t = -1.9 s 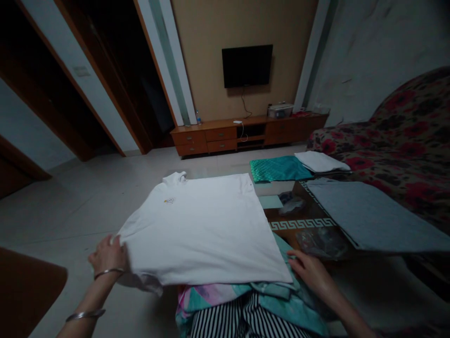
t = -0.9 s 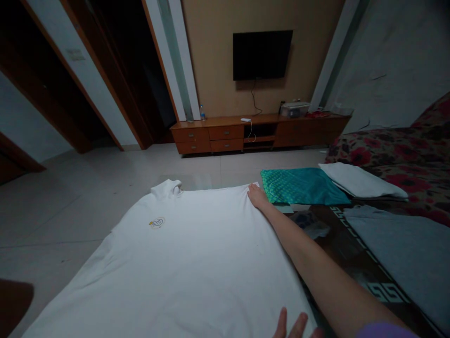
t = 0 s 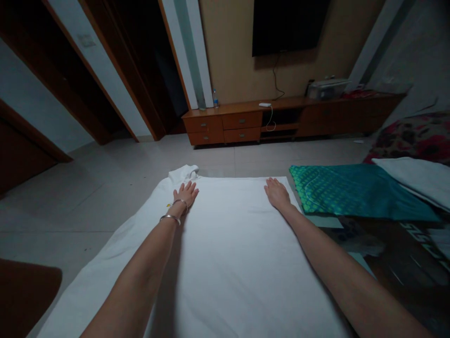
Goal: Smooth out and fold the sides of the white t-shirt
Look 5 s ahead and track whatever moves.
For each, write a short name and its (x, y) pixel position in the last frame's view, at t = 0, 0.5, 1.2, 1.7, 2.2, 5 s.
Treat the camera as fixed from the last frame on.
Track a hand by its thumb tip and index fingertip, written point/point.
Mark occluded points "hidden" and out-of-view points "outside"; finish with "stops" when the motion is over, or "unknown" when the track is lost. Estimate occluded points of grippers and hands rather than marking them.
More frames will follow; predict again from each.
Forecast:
white t-shirt: (214, 249) (213, 244) (205, 259) (193, 300) outside (201, 301)
left hand: (196, 191)/(195, 184) (191, 185)/(189, 179) (198, 239)/(199, 223) outside/(168, 301) unknown
right hand: (266, 187)/(267, 180) (264, 178)/(266, 174) (259, 224)/(258, 213) (292, 318)/(284, 288) outside (263, 196)/(263, 189)

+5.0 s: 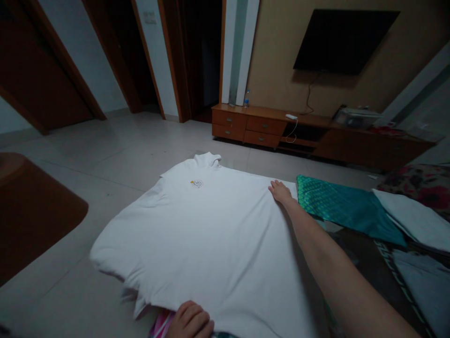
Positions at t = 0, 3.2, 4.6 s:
white t-shirt: (211, 235) (207, 237) (219, 224)
right hand: (270, 187)/(271, 182) (196, 225)/(194, 218) (207, 219)/(199, 211)

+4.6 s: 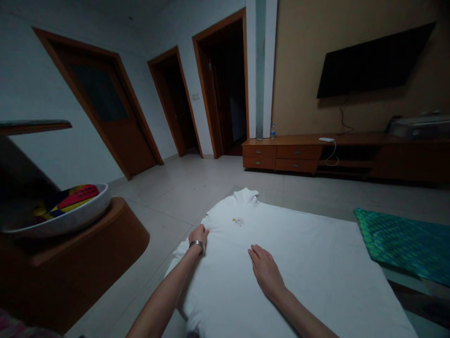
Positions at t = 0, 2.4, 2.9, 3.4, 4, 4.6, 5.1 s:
white t-shirt: (271, 268) hidden (266, 236) (268, 236) (271, 241) (269, 239) (267, 242)

